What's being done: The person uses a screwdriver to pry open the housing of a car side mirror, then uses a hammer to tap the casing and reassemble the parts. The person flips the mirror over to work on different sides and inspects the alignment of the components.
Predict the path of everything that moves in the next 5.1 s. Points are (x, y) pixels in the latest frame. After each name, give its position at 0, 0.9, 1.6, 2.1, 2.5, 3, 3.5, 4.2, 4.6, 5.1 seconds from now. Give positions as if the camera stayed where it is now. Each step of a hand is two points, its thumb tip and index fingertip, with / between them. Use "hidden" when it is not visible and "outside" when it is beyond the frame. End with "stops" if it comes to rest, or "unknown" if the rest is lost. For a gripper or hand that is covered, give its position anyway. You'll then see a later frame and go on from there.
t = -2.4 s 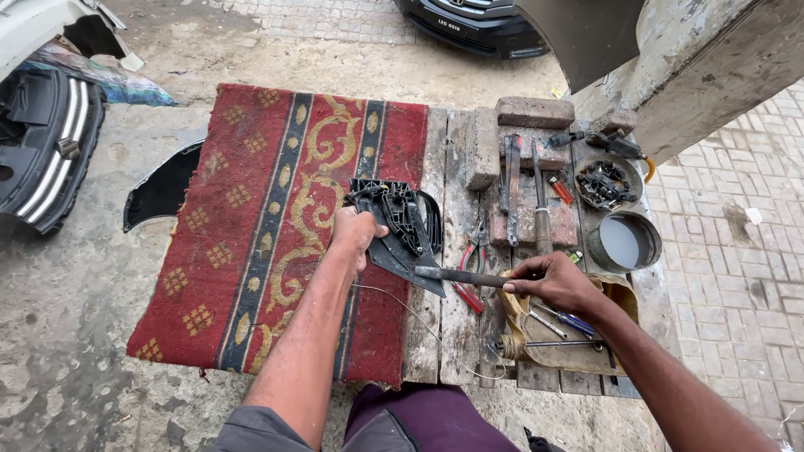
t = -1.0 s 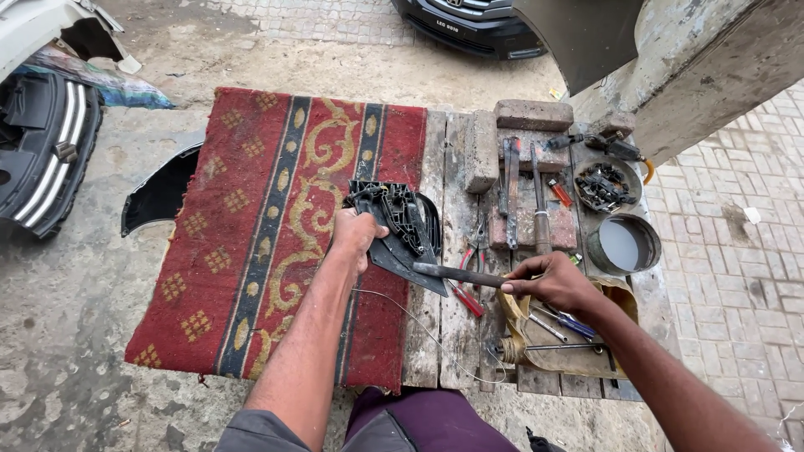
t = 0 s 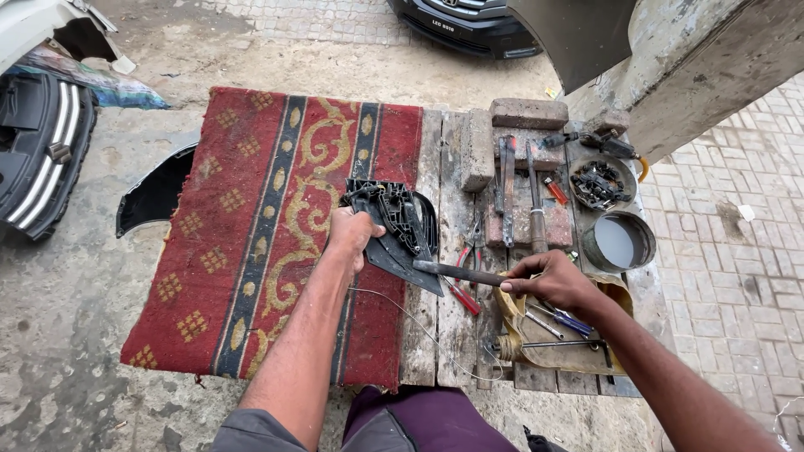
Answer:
right hand: (504, 288)/(504, 282) (504, 294)/(505, 289) (493, 291)/(492, 287) (495, 295)/(496, 290) (495, 296)/(495, 293) (496, 290)/(498, 295) (508, 298)/(509, 302) (504, 296)/(507, 301) (513, 299)/(516, 302) (514, 292)/(514, 292)

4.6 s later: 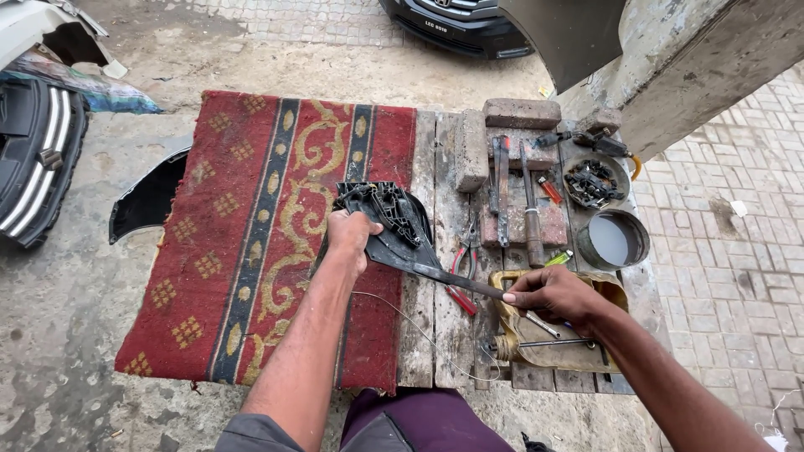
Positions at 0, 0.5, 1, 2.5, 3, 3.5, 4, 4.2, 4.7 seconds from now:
black car side mirror: (389, 226) (388, 227) (388, 232) (381, 235) (372, 232) stops
long flat dark metal tool: (466, 282) (468, 279) (474, 269) (425, 253) (426, 262) (431, 264) (431, 262) (433, 270) (440, 282)
left hand: (376, 230)/(368, 220) (378, 230)/(370, 218) (381, 232)/(374, 218) (361, 259)/(346, 240) (372, 259)/(355, 233) (369, 258)/(354, 233) (374, 255)/(360, 231) stops
right hand: (508, 299)/(511, 302) (509, 292)/(509, 292) (511, 281)/(511, 277) (448, 278)/(447, 301) (448, 281)/(445, 304) (453, 280)/(457, 309) (448, 282)/(450, 312) (457, 295)/(465, 322) (461, 307)/(469, 333)

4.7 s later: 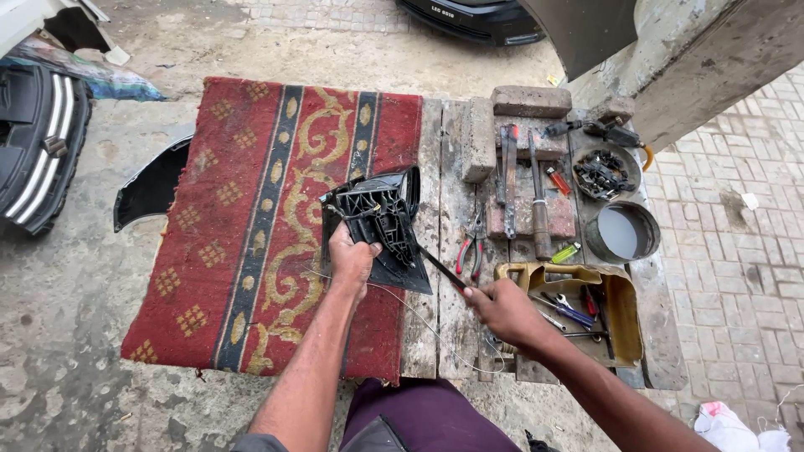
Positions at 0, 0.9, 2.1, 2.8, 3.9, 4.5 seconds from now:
black car side mirror: (378, 221) (401, 227) (412, 210) (383, 241) (369, 241) (371, 230)
long flat dark metal tool: (447, 272) (449, 233) (408, 239) (490, 222) (474, 236) (476, 221)
left hand: (382, 245)/(369, 221) (366, 254)/(360, 240) (357, 255)/(356, 235) (357, 227)/(352, 225) (346, 235)/(334, 219) (363, 214)/(314, 231)
right hand: (468, 298)/(476, 325) (462, 264)/(458, 292) (439, 278)/(431, 264) (505, 252)/(495, 246) (477, 263)/(480, 260) (482, 266)/(486, 258)

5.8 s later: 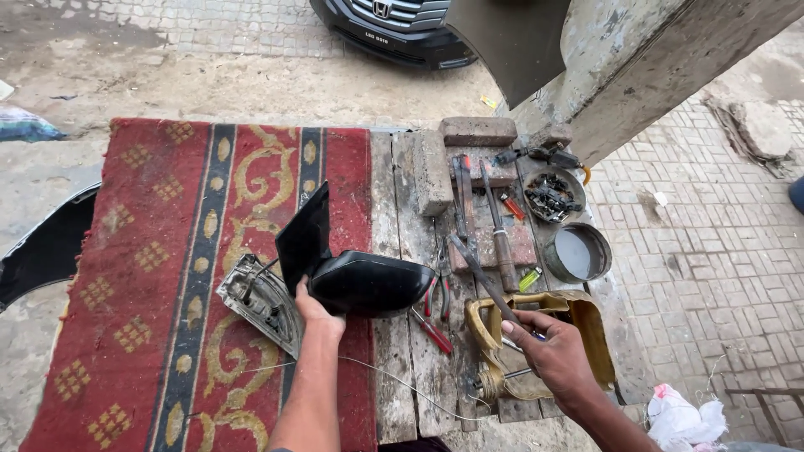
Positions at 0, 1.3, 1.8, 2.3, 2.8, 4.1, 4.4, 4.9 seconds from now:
black car side mirror: (337, 274) (339, 271) (347, 273) (346, 303) (342, 298) (339, 312) (342, 351) (348, 318)
long flat dark metal tool: (484, 281) (438, 225) (457, 250) (452, 246) (451, 254) (464, 239) (464, 226) (448, 238)
left hand: (325, 258)/(340, 258) (287, 241)/(334, 242) (295, 246)/(334, 247) (299, 270)/(352, 263) (307, 275)/(363, 261) (285, 277)/(318, 272) (294, 289)/(342, 286) (293, 284)/(338, 293)
right hand: (504, 328)/(504, 315) (465, 277)/(467, 271) (497, 272)/(500, 264) (500, 264)/(494, 258) (502, 268)/(492, 256) (509, 236)/(498, 225) (515, 232)/(505, 219) (496, 253)/(494, 241)

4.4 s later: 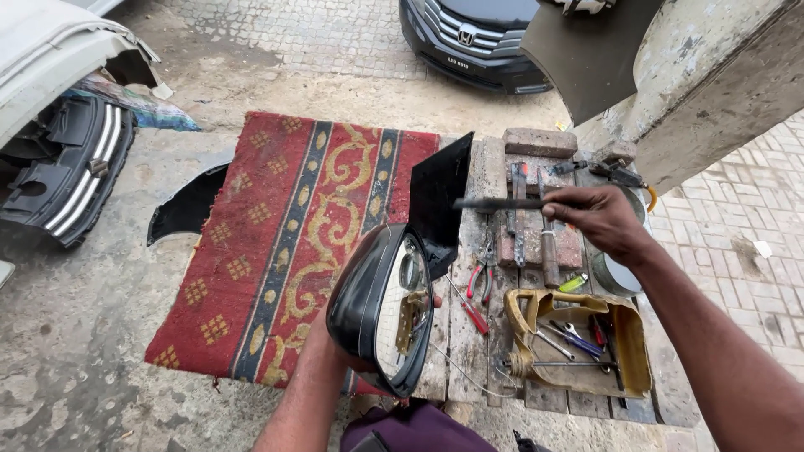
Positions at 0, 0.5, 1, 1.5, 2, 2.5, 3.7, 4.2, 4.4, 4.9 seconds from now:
black car side mirror: (397, 275) (405, 247) (419, 246) (412, 246) (413, 252) (413, 259) (417, 256) (417, 253) (420, 255) (423, 256)
long flat dark metal tool: (507, 203) (493, 213) (500, 225) (503, 225) (486, 248) (488, 247) (502, 230) (493, 248) (493, 253) (495, 245)
left hand: (369, 224)/(404, 226) (370, 218)/(401, 225) (376, 213)/(405, 224) (372, 217)/(400, 222) (373, 214)/(403, 215) (375, 229)/(398, 229) (386, 216)/(426, 226) (379, 214)/(410, 222) (382, 214)/(414, 222) (388, 215)/(419, 220)
right hand: (550, 211)/(544, 200) (532, 229)/(532, 220) (538, 245)/(538, 238) (541, 244)/(541, 237) (527, 267)/(522, 265) (529, 262)/(524, 259) (543, 246)/(542, 239) (533, 261)/(529, 258) (533, 263)/(529, 260) (535, 256)/(528, 256)

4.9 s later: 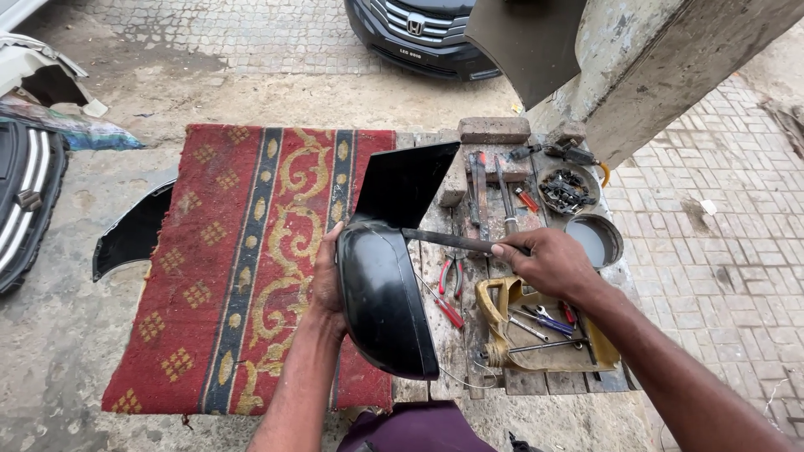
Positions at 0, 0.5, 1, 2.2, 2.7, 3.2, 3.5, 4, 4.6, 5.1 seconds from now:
black car side mirror: (384, 261) (377, 254) (373, 233) (356, 260) (354, 261) (359, 267) (359, 273) (359, 270) (367, 256) (387, 246)
long flat dark metal tool: (456, 241) (457, 226) (470, 185) (469, 216) (471, 208) (475, 205) (475, 221) (474, 211) (473, 196) (467, 219)
left hand: (343, 223)/(377, 225) (341, 216)/(375, 218) (335, 209)/(365, 209) (326, 236)/(343, 234) (347, 238)/(370, 233) (358, 257)/(380, 249) (342, 240)/(385, 269) (341, 241)/(390, 263) (333, 228)/(372, 239) (333, 214)/(371, 221)
right hand: (496, 248)/(490, 248) (501, 241)/(496, 231) (505, 220)/(496, 225) (509, 225)/(502, 219) (516, 214)/(509, 208) (520, 215)/(514, 209) (524, 223)/(518, 219) (520, 216)/(514, 211) (521, 214)/(515, 206) (511, 242)/(507, 238)

